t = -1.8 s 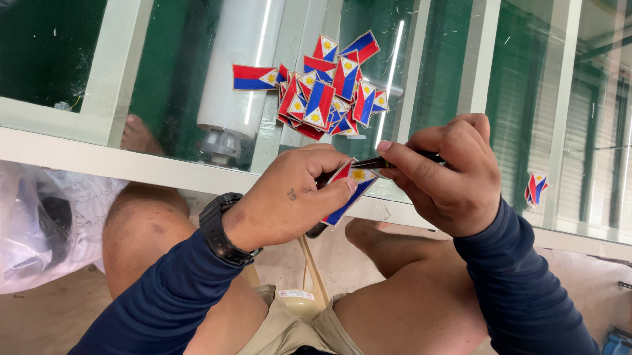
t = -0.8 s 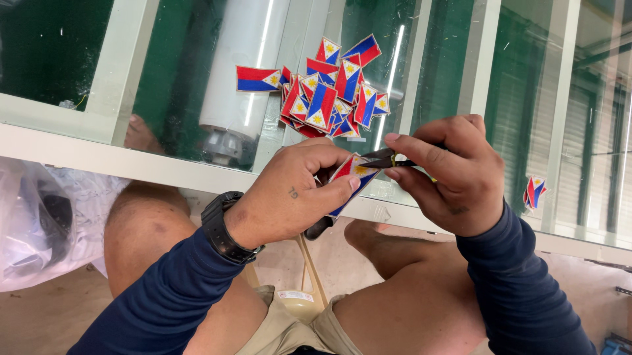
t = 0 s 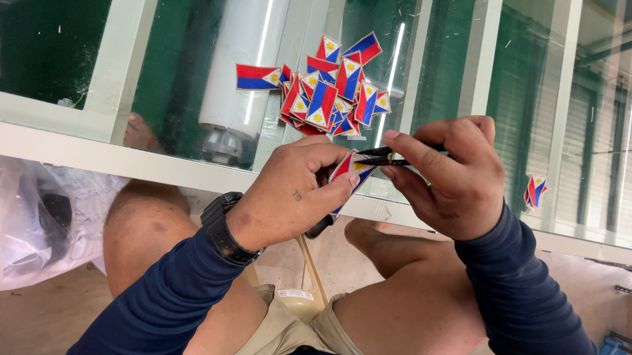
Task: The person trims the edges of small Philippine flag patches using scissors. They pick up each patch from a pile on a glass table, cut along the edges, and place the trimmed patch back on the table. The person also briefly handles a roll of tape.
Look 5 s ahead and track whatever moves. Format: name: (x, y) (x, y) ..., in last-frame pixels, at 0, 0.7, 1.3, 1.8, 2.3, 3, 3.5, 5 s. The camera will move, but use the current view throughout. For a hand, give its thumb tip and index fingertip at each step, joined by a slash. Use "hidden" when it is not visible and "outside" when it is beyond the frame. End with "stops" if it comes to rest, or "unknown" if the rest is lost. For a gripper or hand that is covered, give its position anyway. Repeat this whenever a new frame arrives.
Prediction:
Philippine flag patch: (348, 181) (347, 185) (348, 184) (345, 171) (342, 168) (352, 187) (351, 187) (349, 166)
left hand: (352, 179)/(348, 172) (352, 181)/(348, 174) (353, 182)/(351, 172) (349, 169)/(350, 154) (348, 170)/(348, 158) (356, 179)/(367, 175) (345, 163)/(363, 174) (339, 143)/(355, 155)
right hand: (387, 168)/(391, 139) (386, 170)/(390, 140) (383, 173)/(383, 140) (383, 159)/(386, 127) (379, 157)/(381, 131) (380, 169)/(381, 133) (384, 171)/(391, 140) (391, 164)/(398, 131)

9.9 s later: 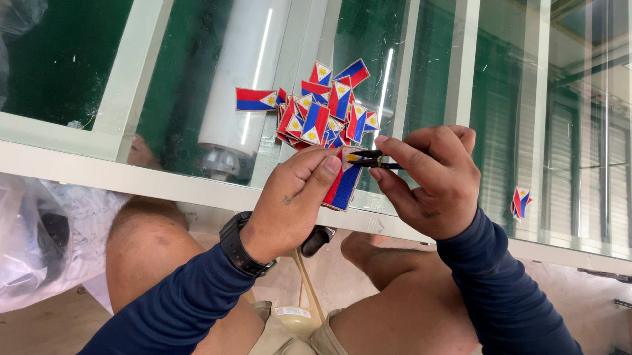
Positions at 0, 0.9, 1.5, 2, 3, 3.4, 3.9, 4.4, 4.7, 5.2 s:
left hand: (335, 162)/(346, 162) (333, 162)/(357, 171) (337, 166)/(352, 158) (336, 163)/(359, 173) (335, 159)/(356, 164) (334, 160)/(351, 172) (332, 160)/(349, 166) (331, 158)/(348, 168) (333, 160)/(358, 161) (334, 161)/(353, 153)
right hand: (374, 168)/(381, 143) (373, 176)/(380, 149) (376, 171)/(383, 146) (370, 176)/(383, 158) (375, 181)/(380, 150) (369, 178)/(375, 151) (379, 174)/(385, 148) (373, 171)/(379, 146) (368, 178)/(376, 152) (375, 173)/(380, 147)

